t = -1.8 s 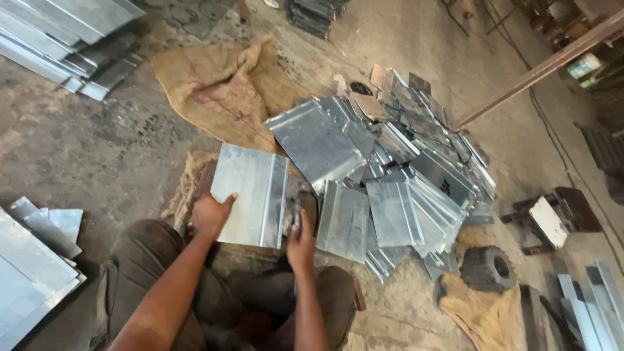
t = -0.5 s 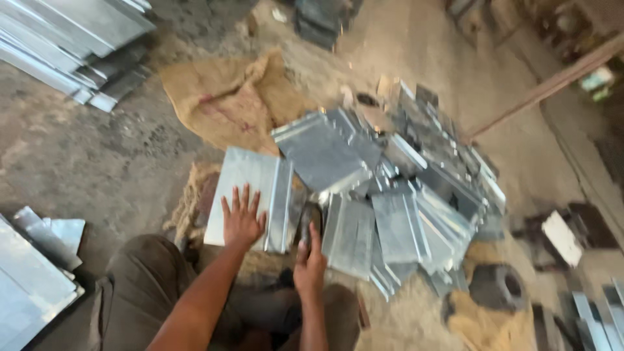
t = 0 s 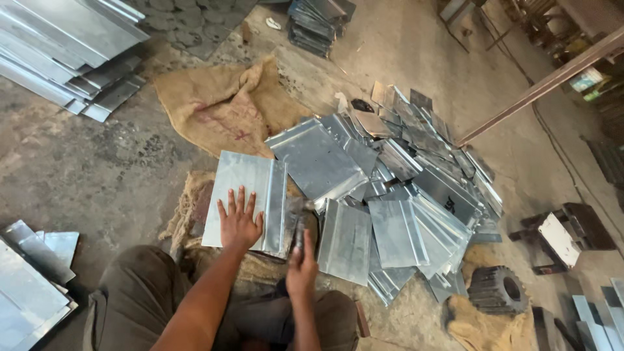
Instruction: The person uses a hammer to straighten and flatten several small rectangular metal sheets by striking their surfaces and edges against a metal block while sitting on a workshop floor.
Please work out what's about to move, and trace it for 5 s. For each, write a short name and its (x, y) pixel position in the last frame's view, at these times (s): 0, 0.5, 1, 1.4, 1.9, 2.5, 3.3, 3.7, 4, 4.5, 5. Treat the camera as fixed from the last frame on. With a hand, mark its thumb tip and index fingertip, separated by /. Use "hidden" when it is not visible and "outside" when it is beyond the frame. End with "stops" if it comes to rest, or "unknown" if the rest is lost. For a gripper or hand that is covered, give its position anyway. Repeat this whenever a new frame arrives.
small ridged metal sheet: (247, 202) (247, 192) (246, 189) (247, 189) (246, 186) (247, 186) (246, 185) (244, 184) (244, 182) (247, 186) (237, 230)
ball-peen hammer: (298, 240) (299, 234) (292, 229) (318, 223) (327, 225) (321, 231) (307, 238) (291, 238) (315, 235) (287, 250) (314, 254)
left hand: (260, 208)/(252, 187) (261, 205)/(252, 184) (261, 204)/(253, 182) (261, 201)/(252, 181) (260, 198)/(251, 178) (260, 197)/(251, 177) (258, 193)/(248, 174) (258, 195)/(250, 176) (258, 194)/(249, 176) (258, 195)/(251, 177) (251, 241)/(239, 218)
right hand: (296, 242)/(307, 228) (297, 241)/(308, 223) (289, 241)/(299, 222) (303, 243)/(324, 227) (308, 248)/(330, 231) (305, 252)/(326, 235) (299, 259)/(313, 241) (292, 256)/(304, 242) (300, 265)/(316, 247) (282, 270)/(296, 253) (305, 268)/(319, 256)

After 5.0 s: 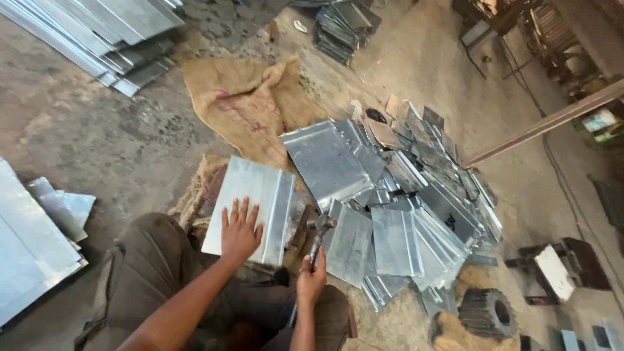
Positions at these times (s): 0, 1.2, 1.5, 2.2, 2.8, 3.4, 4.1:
small ridged metal sheet: (250, 211) (261, 232) (259, 228) (237, 217) (239, 214) (241, 202) (247, 189)
ball-peen hammer: (317, 244) (337, 278) (330, 269) (313, 231) (304, 225) (285, 228) (293, 232)
left hand: (262, 222)/(253, 200) (221, 222)/(225, 209) (221, 218)/(208, 216) (220, 225)/(200, 217) (221, 221)/(204, 210) (225, 209)/(209, 201) (230, 197)/(213, 191)
right hand: (307, 255)/(321, 247) (325, 268)/(336, 264) (323, 268)/(335, 263) (301, 254)/(318, 239) (290, 246)/(306, 233) (282, 240)/(293, 227) (286, 250)/(301, 234)

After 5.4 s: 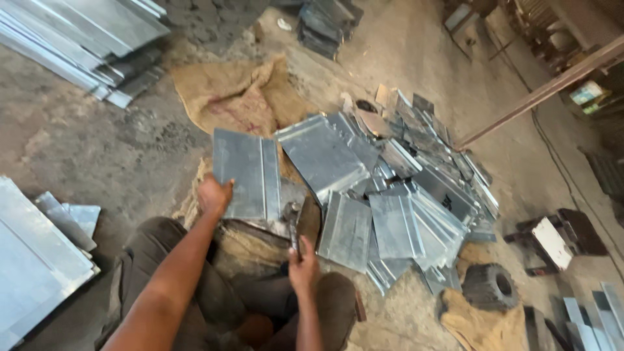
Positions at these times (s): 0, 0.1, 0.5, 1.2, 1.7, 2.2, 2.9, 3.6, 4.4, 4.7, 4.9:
small ridged metal sheet: (247, 176) (247, 180) (249, 239) (248, 237) (250, 241) (252, 238) (256, 239) (263, 238) (259, 237) (257, 240) (260, 233)
ball-peen hammer: (294, 232) (300, 228) (315, 217) (316, 212) (297, 220) (298, 220) (326, 199) (452, 225) (385, 222) (298, 203) (362, 185)
left hand: (232, 181)/(213, 179) (233, 189)/(212, 185) (234, 245)/(210, 243) (233, 249)/(211, 248) (234, 249)/(212, 247) (236, 239)/(221, 235) (240, 243)/(227, 244) (249, 226)/(237, 223) (244, 224)/(229, 223) stops
right hand: (291, 246)/(303, 233) (298, 247)/(310, 235) (313, 236)/(304, 242) (307, 229)/(304, 235) (297, 231)/(299, 235) (300, 233)/(292, 241) (315, 216)/(311, 219) (399, 221)/(392, 197) (348, 205)/(342, 199) (294, 214)/(291, 226) (338, 202)/(330, 202)

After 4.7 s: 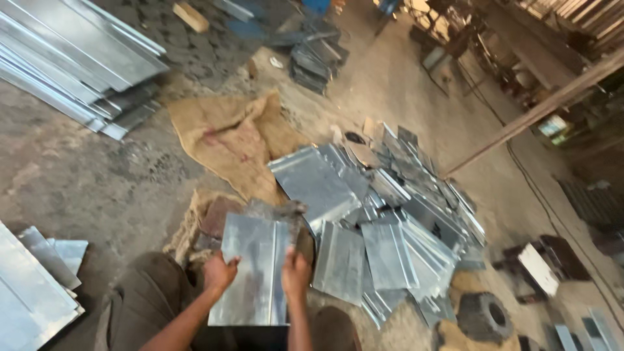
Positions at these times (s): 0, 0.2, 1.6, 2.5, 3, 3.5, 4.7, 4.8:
ball-peen hammer: (293, 232) (360, 215) (421, 233) (375, 240) (350, 216) (304, 223) (297, 225) (293, 222)
right hand: (290, 244)/(287, 255) (338, 233)/(328, 232) (384, 251)/(372, 236) (340, 245)/(347, 233) (331, 241)/(329, 233) (303, 247)/(301, 243) (294, 245)/(292, 239) (289, 244)/(290, 237)

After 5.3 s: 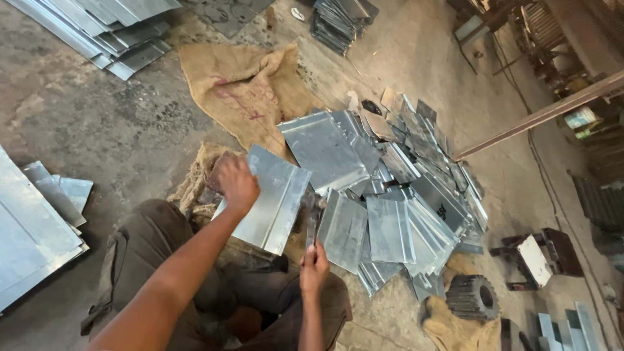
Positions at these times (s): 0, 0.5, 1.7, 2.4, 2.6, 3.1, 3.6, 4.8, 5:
small ridged metal sheet: (262, 200) (265, 187) (272, 170) (271, 169) (273, 171) (273, 174) (273, 174) (274, 171) (272, 169)
ball-peen hammer: (312, 226) (316, 228) (341, 200) (311, 210) (467, 234) (307, 222) (394, 266) (421, 228) (420, 265)
left hand: (257, 183)/(246, 168) (268, 203)/(269, 184) (271, 185)/(268, 167) (270, 186)/(268, 167) (271, 185)/(269, 167) (272, 189)/(270, 171) (271, 189)/(269, 171) (270, 183)/(269, 166) (267, 182)/(266, 165)
right hand: (312, 247)/(311, 238) (314, 248)/(311, 241) (331, 223)/(322, 226) (310, 223)/(306, 228) (426, 233)/(415, 224) (311, 235)/(308, 236) (359, 244)/(358, 234) (383, 236)/(372, 232) (383, 247)/(373, 234)

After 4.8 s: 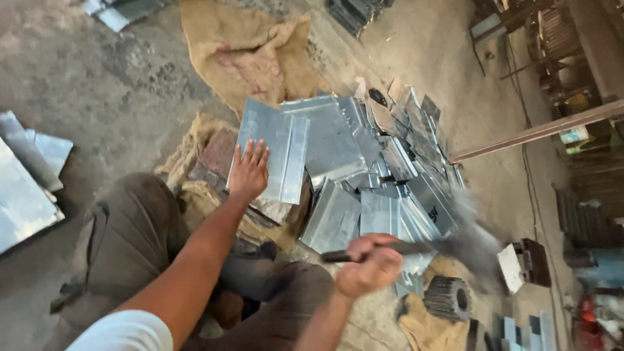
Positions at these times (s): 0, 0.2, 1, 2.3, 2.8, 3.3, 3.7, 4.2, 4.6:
small ridged metal sheet: (270, 152) (268, 149) (263, 147) (263, 151) (261, 148) (256, 158) (269, 141) (275, 182) (256, 191)
ball-peen hammer: (429, 247) (425, 289) (329, 237) (279, 204) (278, 203) (315, 218) (324, 220) (332, 235) (328, 231)
left hand: (264, 165)/(264, 145) (261, 163)/(261, 144) (258, 160)/(259, 141) (256, 163)/(257, 143) (254, 162)/(254, 143) (243, 176)/(210, 147) (272, 131)/(262, 142) (243, 168)/(263, 163) (217, 175)/(241, 172)
right hand: (386, 249)/(374, 241) (387, 265)/(375, 245) (305, 235)/(301, 232) (284, 217)/(281, 219) (279, 221)/(275, 226) (310, 234)/(301, 236) (316, 230)/(307, 231) (324, 241)/(311, 246) (322, 241)/(311, 245)

